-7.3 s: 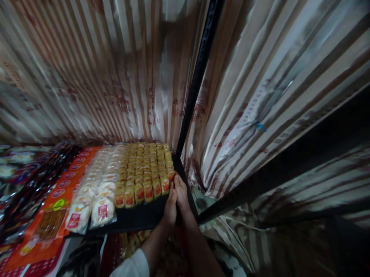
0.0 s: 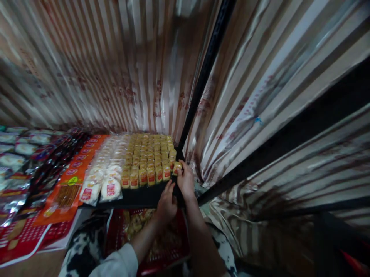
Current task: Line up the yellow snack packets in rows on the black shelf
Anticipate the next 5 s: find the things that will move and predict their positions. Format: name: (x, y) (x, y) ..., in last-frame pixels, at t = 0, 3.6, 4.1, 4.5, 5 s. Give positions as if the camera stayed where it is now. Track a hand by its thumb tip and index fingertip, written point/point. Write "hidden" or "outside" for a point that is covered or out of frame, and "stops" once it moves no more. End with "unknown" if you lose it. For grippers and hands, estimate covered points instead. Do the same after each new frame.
yellow snack packet with red label: hidden hidden hidden (155, 221) (156, 236)

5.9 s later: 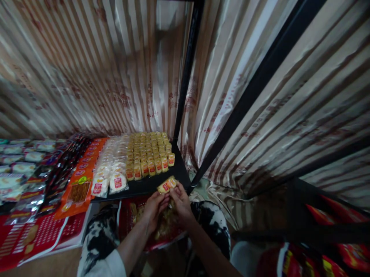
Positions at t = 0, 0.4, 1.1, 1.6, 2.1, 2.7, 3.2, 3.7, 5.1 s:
yellow snack packet with red label: (167, 185) (176, 168) (172, 164) (171, 163) stops
left hand: (166, 194)/(166, 192) (170, 185)/(170, 180) (166, 181)/(172, 174) (164, 177)/(169, 167) (169, 176)/(174, 168) (168, 177)/(174, 168) (170, 177)/(173, 168) (172, 177)/(175, 168) (176, 175)/(177, 165)
right hand: (171, 188)/(171, 180) (179, 170)/(179, 161) (173, 164)/(177, 156) (172, 164)/(173, 158) (175, 167)/(173, 159) (177, 146)/(170, 146) (177, 146)/(170, 144) (177, 141)/(167, 141) unknown

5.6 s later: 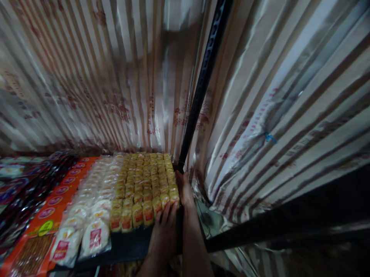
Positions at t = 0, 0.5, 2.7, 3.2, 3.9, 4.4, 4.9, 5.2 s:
yellow snack packet with red label: hidden hidden hidden hidden outside (174, 258) (178, 195) (183, 164)

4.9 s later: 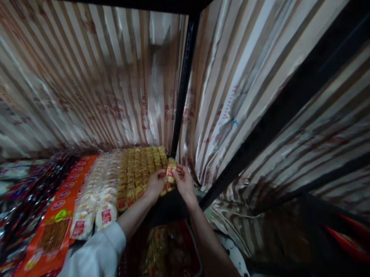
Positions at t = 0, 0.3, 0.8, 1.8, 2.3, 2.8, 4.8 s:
yellow snack packet with red label: (171, 172) (174, 152) (169, 153) stops
right hand: (172, 169)/(174, 166) (176, 151)/(176, 147) (172, 153)/(171, 150) (171, 155)/(170, 152) (172, 155)/(169, 154) (186, 166)/(185, 164) unknown

